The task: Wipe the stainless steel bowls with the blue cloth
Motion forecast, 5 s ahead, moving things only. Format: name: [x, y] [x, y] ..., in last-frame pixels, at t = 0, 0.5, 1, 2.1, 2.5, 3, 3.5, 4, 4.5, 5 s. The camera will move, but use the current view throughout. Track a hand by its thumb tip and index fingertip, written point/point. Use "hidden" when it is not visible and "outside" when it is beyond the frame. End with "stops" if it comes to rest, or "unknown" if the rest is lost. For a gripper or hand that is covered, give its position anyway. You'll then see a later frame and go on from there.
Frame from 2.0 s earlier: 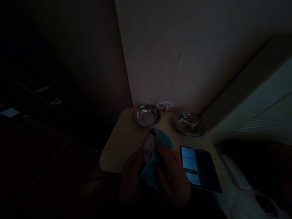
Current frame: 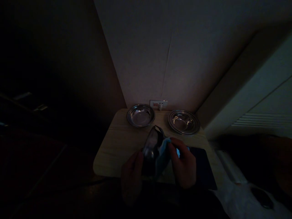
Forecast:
stainless steel bowl: [152, 151] [150, 158] [150, 158] [148, 159] [149, 158] [153, 155] [153, 150] [151, 152] [152, 153] [153, 146]
blue cloth: [163, 156] [153, 151] [154, 150] [151, 150] [155, 148] [163, 142] [174, 143] [164, 159] [159, 160] [154, 157]
left hand: [142, 152]/[146, 152] [145, 155]/[149, 153] [145, 153]/[149, 150] [143, 151]/[149, 154] [145, 153]/[150, 161] [142, 151]/[146, 161] [141, 151]/[146, 159] [140, 151]/[145, 161] [141, 153]/[146, 162] [143, 152]/[147, 156]
right hand: [168, 146]/[166, 142] [154, 148]/[154, 143] [159, 144]/[158, 140] [151, 145]/[153, 140] [153, 144]/[156, 138] [164, 133]/[163, 132] [168, 141]/[169, 137] [163, 151]/[158, 144] [158, 148]/[155, 144] [153, 144]/[151, 143]

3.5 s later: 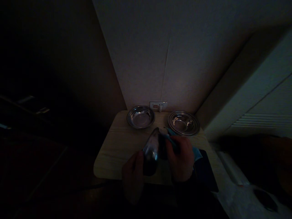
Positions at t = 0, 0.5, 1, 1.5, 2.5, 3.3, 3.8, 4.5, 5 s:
stainless steel bowl: [152, 151] [151, 153] [151, 154] [153, 147] [152, 151] [150, 144] [147, 145] [144, 144] [144, 144]
blue cloth: [173, 144] [163, 160] [159, 161] [154, 158] [156, 162] [160, 161] [160, 157] [153, 153] [151, 152]
left hand: [141, 152]/[146, 161] [140, 152]/[145, 162] [141, 154]/[146, 163] [143, 153]/[147, 157] [144, 153]/[147, 157] [140, 143]/[144, 147] [135, 137]/[142, 139] [133, 136]/[138, 142] [134, 138]/[140, 144]
right hand: [168, 142]/[168, 138] [163, 152]/[158, 145] [158, 149]/[155, 145] [153, 145]/[151, 144] [156, 141]/[157, 142] [163, 128]/[162, 128] [160, 137]/[157, 136] [151, 144]/[147, 142] [148, 152]/[142, 150]

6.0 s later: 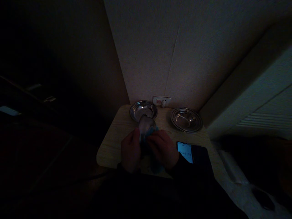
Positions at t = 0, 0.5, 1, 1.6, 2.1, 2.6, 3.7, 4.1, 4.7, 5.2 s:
stainless steel bowl: [146, 135] [147, 140] [149, 139] [148, 138] [148, 133] [148, 137] [147, 142] [146, 138] stops
blue cloth: [153, 151] [162, 147] [151, 150] [154, 148] [153, 144] [158, 148] [155, 157] [154, 149] [153, 151] [153, 152]
left hand: [139, 131]/[143, 138] [136, 129]/[142, 133] [140, 134]/[145, 142] [141, 133]/[145, 141] [139, 134]/[144, 141] [138, 133]/[144, 138] [137, 137]/[143, 141] [137, 138]/[142, 137] stops
right hand: [148, 143]/[144, 142] [164, 139]/[161, 137] [154, 136]/[150, 135] [153, 133]/[149, 134] [149, 135]/[146, 136] [161, 137]/[158, 135] [156, 121]/[155, 122] [156, 139]/[155, 133] [154, 142]/[152, 138] [156, 140]/[154, 136]

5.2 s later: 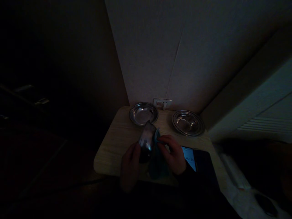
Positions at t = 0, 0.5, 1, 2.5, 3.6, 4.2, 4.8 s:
blue cloth: [157, 158] [156, 157] [154, 156] [156, 155] [154, 157] [160, 151] [155, 155]
left hand: [139, 145]/[143, 144] [140, 144]/[144, 144] [141, 142]/[146, 145] [144, 146]/[148, 148] [141, 145]/[146, 154] [135, 145]/[140, 151] [140, 142]/[144, 147]
right hand: [160, 145]/[157, 141] [155, 147]/[151, 143] [152, 141]/[149, 140] [153, 139]/[151, 140] [151, 136]/[148, 137] [164, 127]/[163, 128] [155, 146]/[151, 143]

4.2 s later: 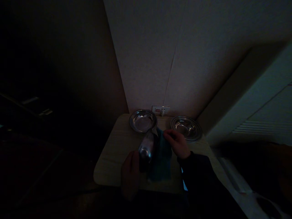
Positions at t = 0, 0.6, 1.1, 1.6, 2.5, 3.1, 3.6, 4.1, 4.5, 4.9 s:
blue cloth: [161, 157] [156, 161] [156, 159] [155, 161] [161, 164] [152, 155] [150, 152] [154, 156] [160, 163] [160, 156]
left hand: [136, 152]/[141, 158] [140, 149]/[145, 153] [140, 151]/[145, 160] [143, 154]/[147, 163] [144, 155]/[147, 166] [141, 154]/[146, 164] [139, 152]/[146, 160] [139, 149]/[145, 161] [136, 151]/[142, 161] [140, 154]/[143, 159]
right hand: [163, 133]/[162, 134] [155, 152]/[152, 149] [153, 148]/[150, 148] [154, 147]/[151, 149] [156, 145]/[155, 147] [150, 147]/[148, 149] [147, 150]/[145, 153] [148, 149]/[146, 151] [152, 134]/[151, 136] [165, 137]/[165, 139]

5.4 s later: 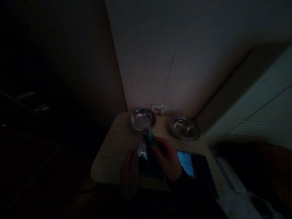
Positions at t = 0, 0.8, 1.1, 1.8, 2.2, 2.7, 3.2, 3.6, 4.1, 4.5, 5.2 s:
blue cloth: [154, 158] [151, 162] [152, 169] [154, 172] [152, 170] [156, 162] [150, 168] [156, 176] [154, 166] [158, 159] [151, 148]
left hand: [135, 152]/[139, 154] [139, 155]/[144, 162] [138, 154]/[142, 162] [140, 154]/[144, 164] [137, 154]/[142, 162] [137, 157]/[140, 157] [137, 156]/[142, 161] [140, 161]/[143, 161] [142, 155]/[147, 164] [136, 159]/[137, 155] [137, 150]/[142, 152]
right hand: [153, 148]/[152, 140] [149, 152]/[144, 149] [148, 153]/[143, 152] [151, 154]/[146, 152] [148, 155]/[143, 152] [158, 153]/[154, 149] [145, 152]/[142, 148] [150, 147]/[146, 145] [150, 149]/[145, 145] [159, 138]/[157, 136] [148, 146]/[144, 142]

